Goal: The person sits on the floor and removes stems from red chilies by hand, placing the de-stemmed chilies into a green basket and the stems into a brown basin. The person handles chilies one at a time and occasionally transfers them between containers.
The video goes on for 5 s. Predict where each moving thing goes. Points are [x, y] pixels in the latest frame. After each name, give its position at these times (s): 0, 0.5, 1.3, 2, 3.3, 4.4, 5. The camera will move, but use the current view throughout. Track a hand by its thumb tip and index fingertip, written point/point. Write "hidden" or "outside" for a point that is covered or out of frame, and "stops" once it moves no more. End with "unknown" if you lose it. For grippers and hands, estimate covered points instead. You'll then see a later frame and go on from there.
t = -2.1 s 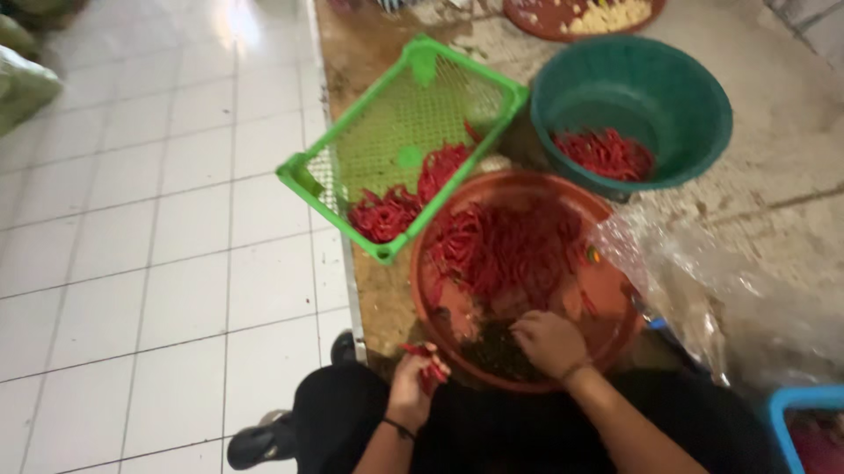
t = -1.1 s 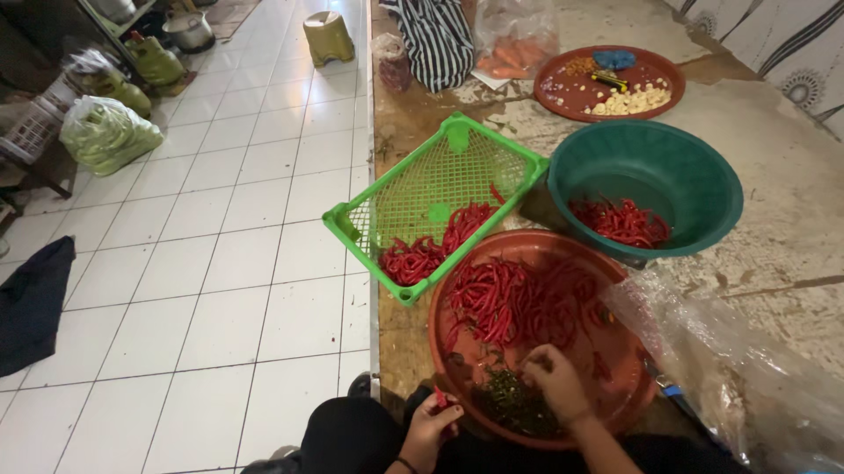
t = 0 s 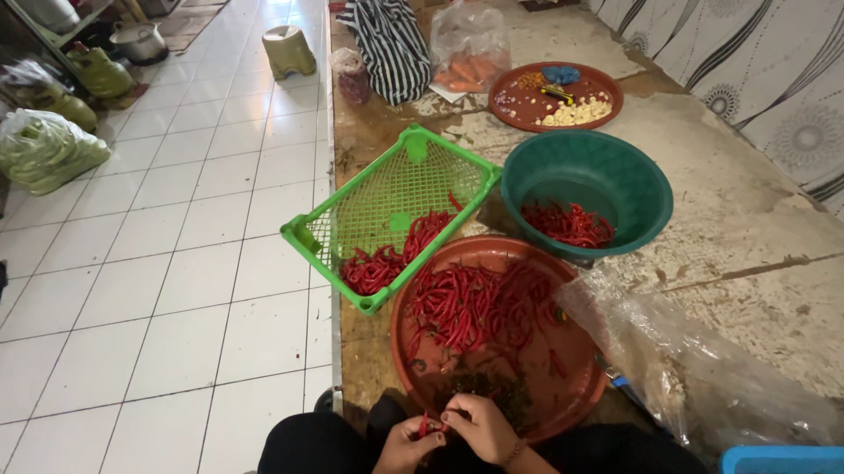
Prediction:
handful of red chilies: [426, 427] [439, 430] [420, 432] [418, 436] [422, 435] [403, 433] [370, 282]
left hand: [448, 428]/[450, 421] [445, 430]/[448, 434] [420, 426]/[425, 411] [407, 416]/[425, 410] [424, 414]/[429, 413] [398, 409]/[403, 401] [345, 265]/[370, 267]
right hand: [445, 411]/[450, 423] [456, 401]/[453, 414] [511, 387]/[505, 387] [521, 352]/[523, 348] [454, 431]/[453, 435] [488, 406]/[487, 394] [472, 398]/[469, 398]

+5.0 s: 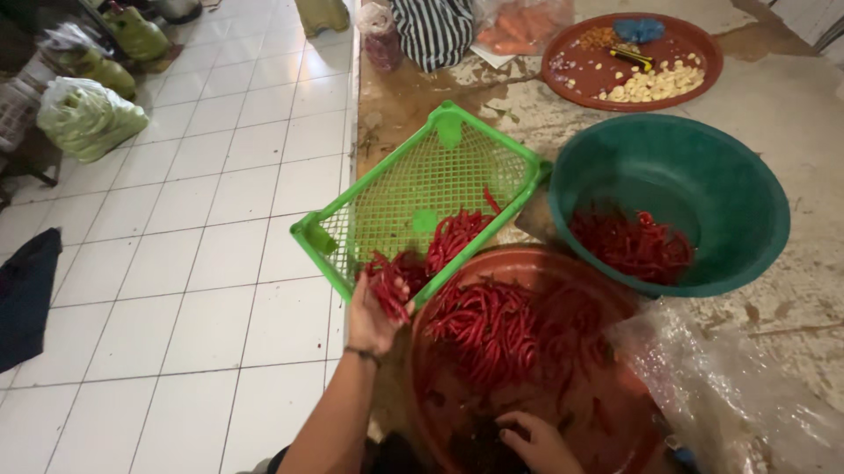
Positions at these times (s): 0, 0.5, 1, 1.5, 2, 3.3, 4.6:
handful of red chilies: hidden hidden hidden hidden hidden [446, 466] [431, 436]
left hand: [360, 272]/[389, 273] [435, 201]/[434, 203] [431, 299]/[447, 293] [417, 426]/[440, 426] [423, 424]/[442, 423] [464, 473]/[466, 465] [423, 417]/[440, 407]
right hand: [497, 427]/[494, 423] [481, 418]/[476, 421] [491, 433]/[484, 431] [547, 391]/[548, 387] [536, 381]/[531, 380] outside/[473, 473] [505, 408]/[504, 394]

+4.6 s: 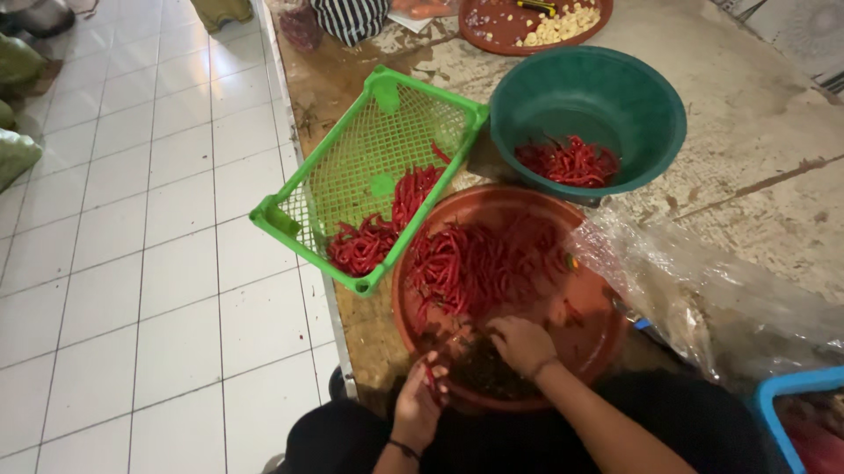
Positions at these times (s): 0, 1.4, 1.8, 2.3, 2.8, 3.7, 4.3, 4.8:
handful of red chilies: [431, 379] [462, 396] [463, 406] [462, 409] [459, 405] [455, 388] [455, 381] [449, 381]
left hand: [420, 364]/[434, 353] [478, 385]/[479, 382] [482, 400]/[476, 398] [478, 396]/[476, 396] [476, 388]/[478, 390] [457, 370]/[457, 358] stops
right hand: [491, 336]/[488, 325] [481, 390]/[474, 367] [484, 399]/[484, 394] [487, 398]/[487, 399] [489, 393]/[489, 393] [518, 332]/[517, 320] [528, 299]/[529, 293] [516, 323]/[509, 320]

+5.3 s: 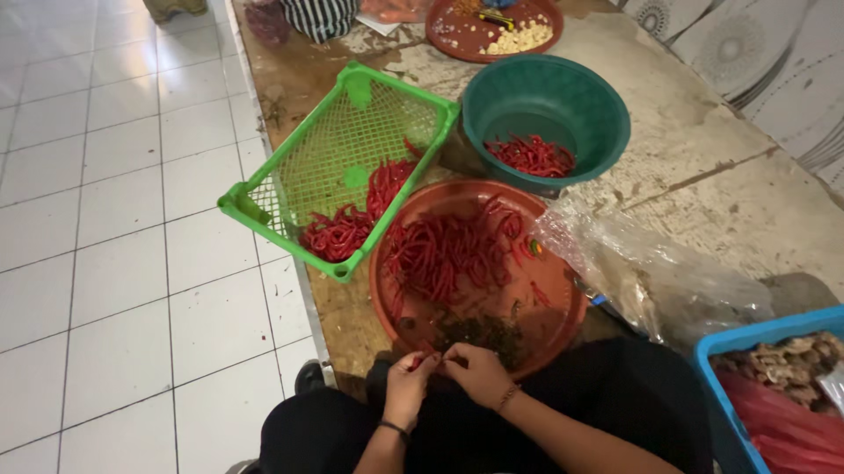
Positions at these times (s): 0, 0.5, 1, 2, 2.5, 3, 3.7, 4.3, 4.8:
handful of red chilies: [417, 363] [414, 360] [433, 368] [401, 385] [395, 388] [383, 325] hidden hidden hidden
handful of red chilies: hidden hidden hidden hidden hidden hidden hidden [406, 274] [415, 338]
left hand: [433, 355]/[439, 357] [433, 351]/[432, 351] [444, 370]/[439, 359] [396, 359]/[411, 360] [393, 377]/[391, 360] [328, 318]/[372, 300] [325, 176]/[341, 179] [417, 273]/[410, 269] [413, 340]/[419, 332]
right hand: [445, 363]/[445, 361] [459, 360]/[451, 356] [452, 362]/[448, 354] [543, 287]/[547, 279] [443, 370]/[449, 370] [453, 328]/[451, 333] [446, 338]/[441, 346] [448, 332]/[444, 334] [443, 320]/[434, 305]

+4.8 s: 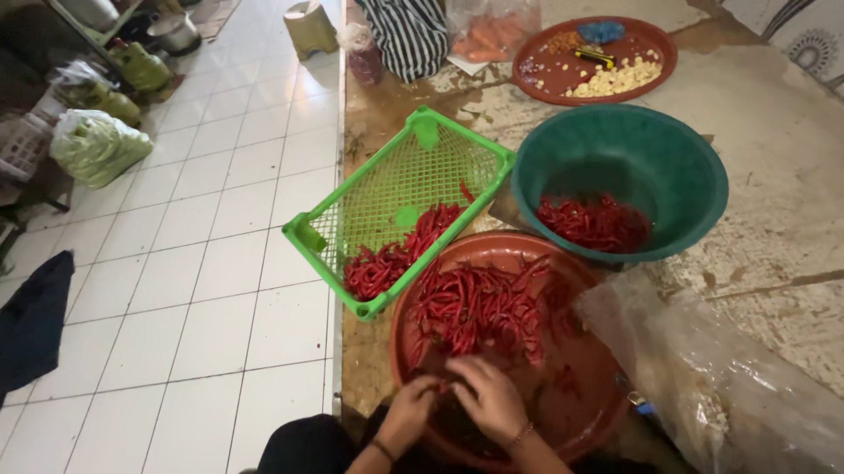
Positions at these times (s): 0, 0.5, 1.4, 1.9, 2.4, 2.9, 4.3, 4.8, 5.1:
handful of red chilies: [437, 388] [421, 434] [407, 416] [412, 397] [451, 347] [455, 356] [429, 375] [416, 374] [440, 365]
left hand: [434, 391]/[443, 383] [433, 438]/[426, 439] [422, 418]/[426, 421] [414, 380]/[422, 386] [462, 354]/[452, 340] [462, 356]/[463, 351] [426, 360]/[427, 364] [415, 367]/[421, 362] [461, 368]/[457, 366]
right hand: [456, 383]/[451, 363] [438, 445]/[438, 440] [445, 406]/[440, 409] [467, 420]/[458, 413] [475, 397]/[475, 389] [478, 383]/[474, 369] [462, 401]/[460, 396] [465, 431]/[458, 433] [486, 377]/[482, 368]

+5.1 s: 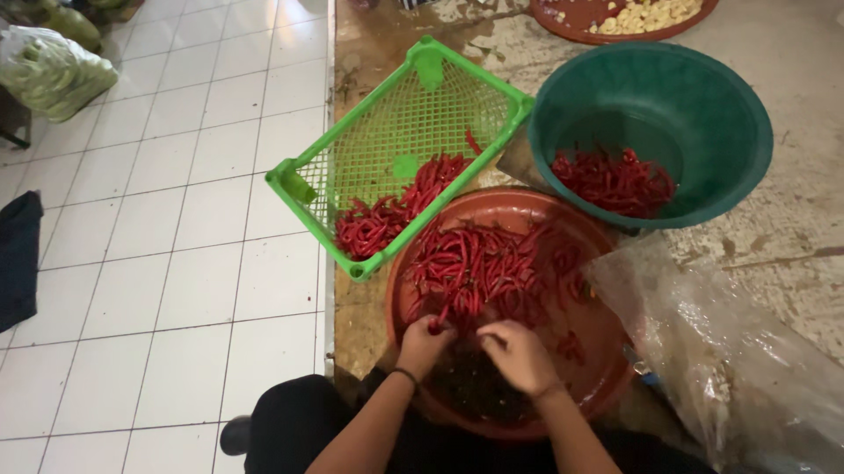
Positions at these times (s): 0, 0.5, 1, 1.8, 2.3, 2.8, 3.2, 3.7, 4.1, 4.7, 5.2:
handful of red chilies: [437, 324] [457, 314] [446, 310] [431, 320] [439, 341] [427, 335] [434, 339] [431, 336] [447, 343] [440, 327] [443, 330]
left hand: [457, 328]/[453, 326] [466, 319]/[456, 313] [457, 309]/[451, 314] [436, 308]/[435, 320] [436, 318]/[443, 327] [438, 321]/[434, 331] [446, 327]/[442, 330] [434, 321]/[437, 330] [449, 324]/[457, 335] [445, 317]/[454, 321] [457, 328]/[459, 324]
right hand: [485, 339]/[481, 330] [489, 327]/[485, 321] [467, 339]/[464, 334] [461, 347]/[461, 346] [459, 363]/[456, 362] [455, 354]/[455, 351] [463, 351]/[463, 349] [468, 357]/[463, 359] [470, 364]/[466, 368] [473, 357]/[468, 358] [472, 348]/[460, 345]

